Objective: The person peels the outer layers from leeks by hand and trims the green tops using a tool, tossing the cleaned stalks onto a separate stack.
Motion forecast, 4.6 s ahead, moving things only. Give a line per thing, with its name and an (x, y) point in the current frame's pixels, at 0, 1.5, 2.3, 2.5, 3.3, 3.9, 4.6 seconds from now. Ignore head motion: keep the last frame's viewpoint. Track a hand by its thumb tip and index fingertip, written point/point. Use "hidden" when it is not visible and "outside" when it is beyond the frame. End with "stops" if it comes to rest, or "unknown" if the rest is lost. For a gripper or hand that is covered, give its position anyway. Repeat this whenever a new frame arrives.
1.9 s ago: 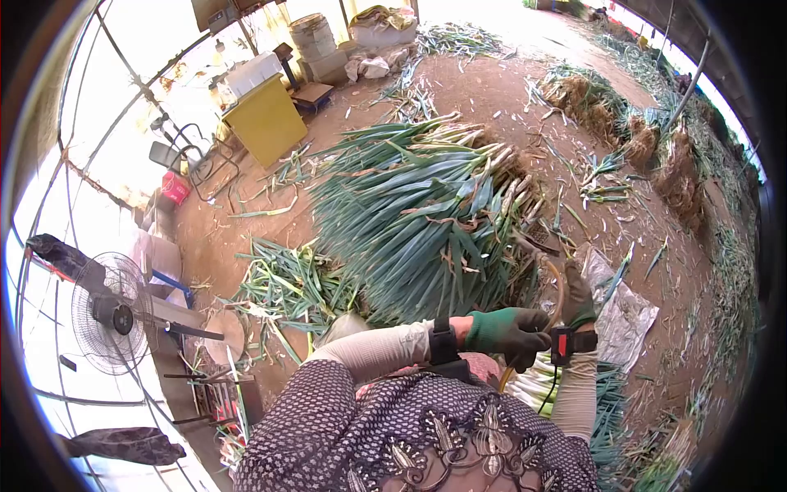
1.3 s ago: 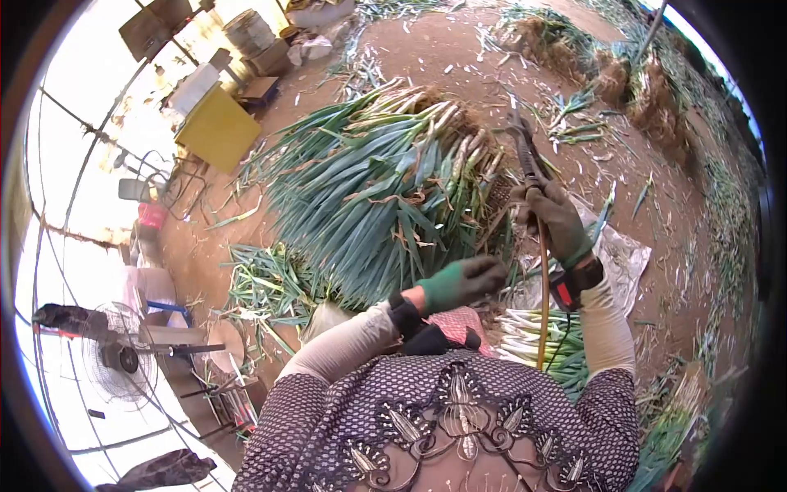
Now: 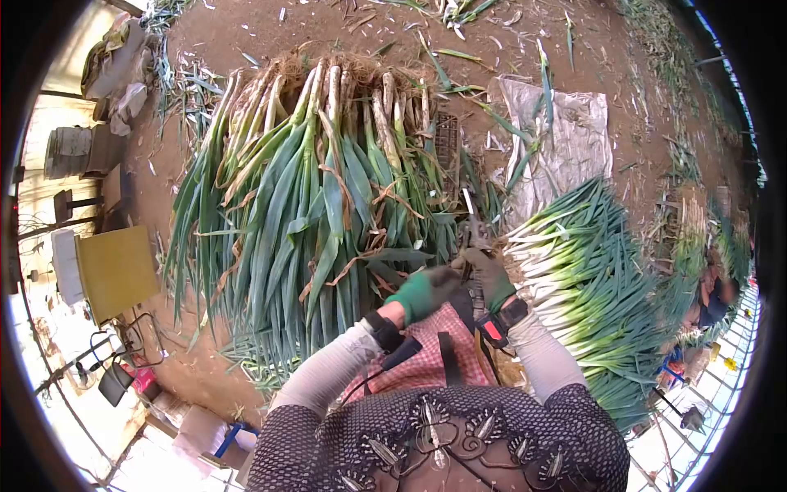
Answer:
air blow gun with hose: (476, 228) (455, 192) (415, 197) (412, 205) (389, 134) (446, 156) (456, 189)
leek: (391, 154) (393, 152) (390, 171) (387, 175) (388, 169) (434, 175) hidden
leek: (332, 154) (332, 154) (332, 154) (332, 154) (332, 154) (332, 154) (358, 168)
left hand: (454, 284)/(454, 275) (392, 169)/(390, 177) (386, 179)/(387, 190) (382, 179)/(382, 191) (379, 180)/(378, 188) (402, 187)/(399, 190) (370, 181)/(364, 183)
right hand: (468, 255)/(461, 258) (452, 210)/(449, 215) (416, 214)/(427, 216) (416, 220)/(429, 220) (384, 138)/(394, 142) (443, 179)/(444, 170) (453, 205)/(462, 207)

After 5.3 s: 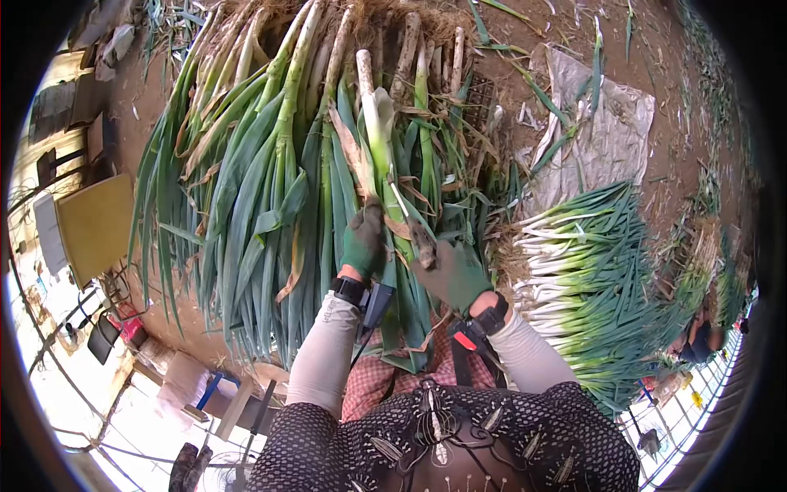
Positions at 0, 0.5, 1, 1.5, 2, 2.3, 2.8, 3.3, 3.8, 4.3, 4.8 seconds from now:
air blow gun with hose: (418, 234) (398, 162) (405, 163) (453, 137) (636, 282) (577, 194) (432, 234) (378, 163) (402, 226) (378, 101) (657, 200)
leek: (382, 172) (384, 170) (391, 168) (444, 162) (617, 282) (545, 211) (491, 175) stops
leek: (285, 123) (285, 123) (285, 123) (285, 123) (287, 132) (314, 127) (362, 152) (355, 167) (362, 185) (407, 172) (623, 215)
leek: hidden hidden hidden hidden hidden hidden (247, 143) (247, 143) (247, 143) (247, 143) (280, 149)
left hand: (374, 204)/(385, 206) (375, 217)/(375, 201) (377, 211)/(378, 205) (436, 230)/(434, 226) (287, 159)/(255, 148) (317, 166)/(302, 163) (375, 200)/(371, 190) (372, 237)/(367, 216) (365, 251)/(366, 239) (414, 261)/(409, 240) (280, 182)/(269, 172)
right hand: (414, 269)/(435, 259) (396, 194)/(414, 195) (399, 184)/(418, 188) (444, 168)/(448, 155) (615, 287)/(624, 261) (562, 210)/(573, 214) (423, 268)/(437, 266) (372, 195)/(392, 195) (394, 252)/(414, 250) (366, 137)/(381, 131) (618, 214)/(620, 194)

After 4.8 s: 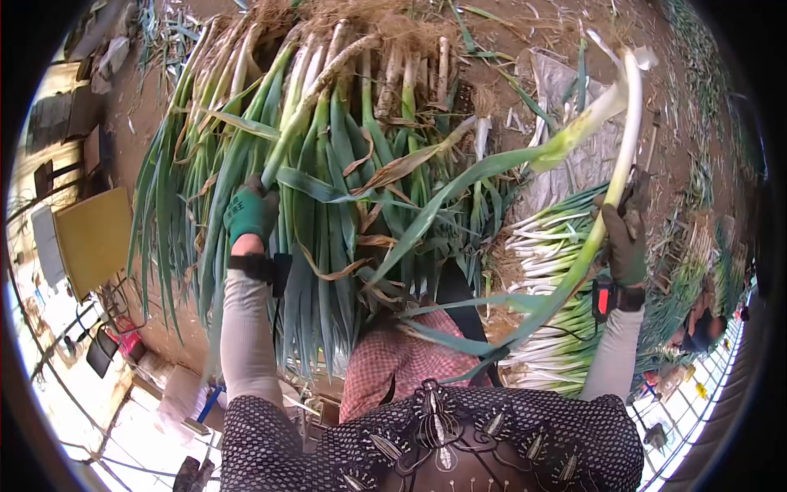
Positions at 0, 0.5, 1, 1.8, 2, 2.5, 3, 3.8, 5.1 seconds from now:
air blow gun with hose: (638, 191) (427, 244) (410, 247) (415, 204) (400, 136) (440, 267) (457, 208) (465, 166) (373, 212)
leek: (609, 209) (501, 183) (501, 183) (501, 183) (501, 183) (501, 183) (501, 183) (501, 183) hidden
leek: (275, 160) (376, 176) (374, 189) (382, 194) (385, 197) (394, 208) (425, 213) (452, 214) (490, 184)
leek: hidden hidden hidden hidden hidden hidden hidden (293, 130) (331, 160)
left hand: (275, 191)/(264, 182) (373, 194)/(370, 204) (365, 192)/(367, 216) (373, 206)/(376, 220) (387, 226)/(381, 219) (378, 211)/(402, 220) (420, 222)/(435, 220) (440, 227)/(444, 237) (340, 217)/(346, 219)
right hand: (600, 207)/(602, 188) (427, 272)/(441, 274) (405, 275)/(419, 278) (402, 223)/(413, 233) (389, 165)/(400, 179) (436, 294)/(456, 292) (450, 236)/(463, 246) (451, 181)/(450, 185) (364, 237)/(374, 233)

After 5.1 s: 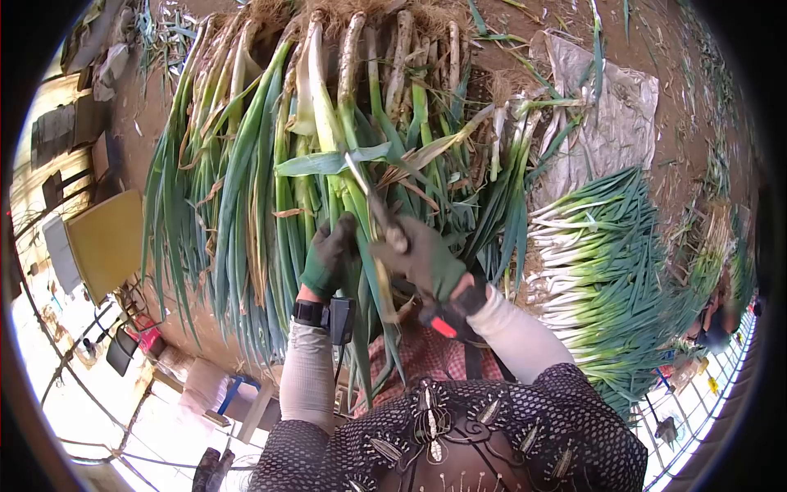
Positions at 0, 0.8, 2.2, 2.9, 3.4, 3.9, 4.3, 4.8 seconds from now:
air blow gun with hose: (384, 218) (355, 130) (399, 236) (369, 166) (405, 163) (579, 244) (662, 318) (564, 190)
leek: (334, 166) (309, 199) (324, 219) (337, 237) (406, 235) (550, 278) (636, 308) (530, 220)
left hand: (350, 222)/(357, 223) (339, 243)/(344, 243) (340, 251)/(342, 216) (352, 268)/(361, 261) (425, 308)/(419, 276) (336, 146)/(316, 109) (382, 73)/(373, 69) (402, 180)/(386, 149)
right hand: (374, 245)/(386, 238) (347, 161)/(372, 159) (389, 267)/(407, 259) (362, 202)/(385, 201) (396, 197)/(401, 179) (564, 293)/(555, 243) (637, 346)/(642, 307) (547, 208)/(563, 209)

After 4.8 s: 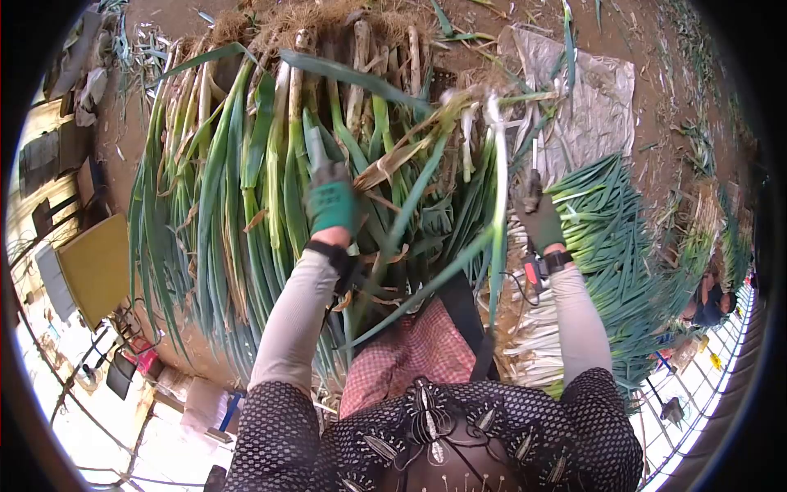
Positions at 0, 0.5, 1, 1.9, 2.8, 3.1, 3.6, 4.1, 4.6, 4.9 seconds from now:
air blow gun with hose: (532, 187) (397, 127) (417, 213) (388, 264) (382, 217) (397, 271) (384, 184) (397, 179) (560, 212) (402, 261)
leek: (296, 141) (296, 141) (296, 141) (330, 198) (356, 215) (364, 215) (365, 220) (407, 226) (545, 240) (486, 195)
leek: hidden hidden hidden (271, 180) (271, 180) (271, 180) (271, 180) (271, 180) (276, 176) (307, 201)
left hand: (364, 193)/(345, 164) (402, 258)/(403, 232) (318, 203)/(288, 186) (329, 224)/(330, 212) (343, 211)/(363, 219) (348, 215)/(366, 219) (360, 223)/(377, 228) (417, 266)/(417, 253) (287, 204)/(266, 191) (320, 221)/(317, 215)
right hand: (516, 207)/(534, 206) (386, 155)/(380, 147) (414, 254)/(418, 232) (399, 301)/(414, 294) (385, 245)/(402, 256) (404, 304)/(419, 302) (382, 208)/(398, 218) (391, 209)/(397, 192) (550, 228)/(556, 219) (403, 293)/(421, 290)

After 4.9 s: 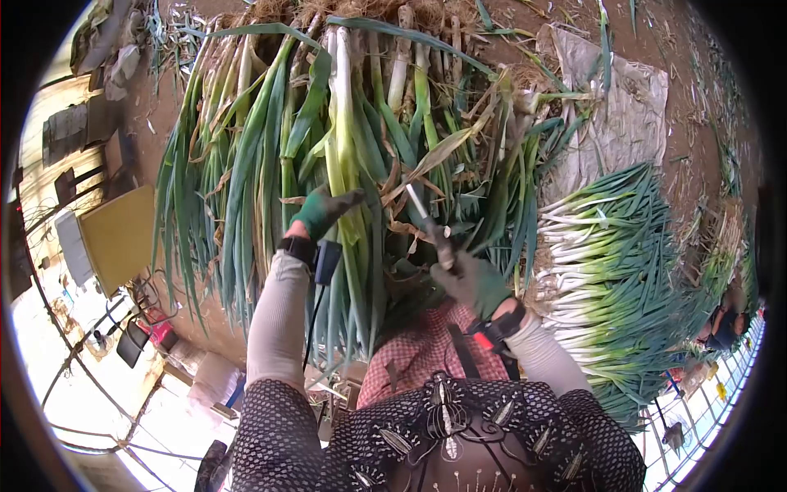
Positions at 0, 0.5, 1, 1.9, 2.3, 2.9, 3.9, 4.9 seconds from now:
air blow gun with hose: (438, 239) (395, 156) (413, 246) (596, 204) (548, 188) (379, 212) (350, 135) (525, 194)
leek: (346, 172) (369, 184) (363, 192) (542, 230) (499, 203) (499, 184) hidden hidden
leek: hidden hidden hidden hidden (269, 138) (341, 174) (349, 168) (527, 191)
left hand: (357, 193)/(353, 189) (370, 205)/(371, 205) (359, 205)/(362, 204) (325, 178)/(297, 160) (285, 167)/(258, 158) (381, 242)/(348, 206) (395, 257)/(366, 217) (269, 174)/(253, 171)
right hand: (437, 271)/(454, 270) (397, 200)/(413, 203) (414, 279)/(433, 275) (555, 241)/(554, 216) (532, 207)/(546, 204) (377, 242)/(400, 238) (337, 163)/(375, 161) (511, 213)/(528, 214)

